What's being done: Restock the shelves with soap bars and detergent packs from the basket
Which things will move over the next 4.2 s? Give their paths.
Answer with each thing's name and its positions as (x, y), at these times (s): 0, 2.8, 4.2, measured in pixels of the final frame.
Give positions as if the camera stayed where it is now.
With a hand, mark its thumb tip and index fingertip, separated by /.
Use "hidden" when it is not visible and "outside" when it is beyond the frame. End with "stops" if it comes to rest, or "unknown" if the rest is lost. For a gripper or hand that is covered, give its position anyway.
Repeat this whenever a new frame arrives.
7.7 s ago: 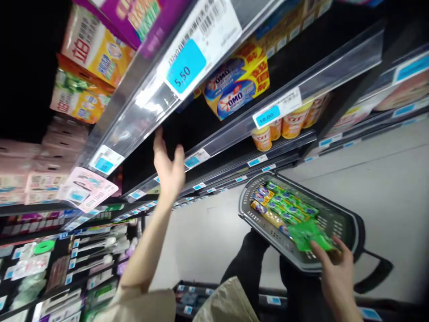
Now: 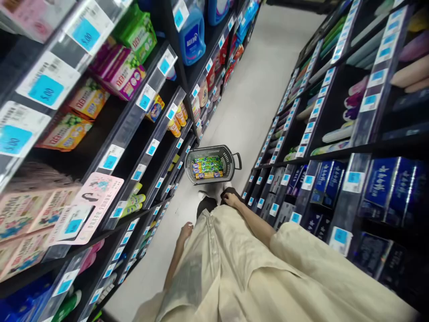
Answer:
left hand: (196, 224)/(193, 225) (203, 188)/(206, 186) (202, 188)/(206, 184)
right hand: (220, 200)/(222, 198) (216, 173)/(219, 174) (216, 176)/(219, 174)

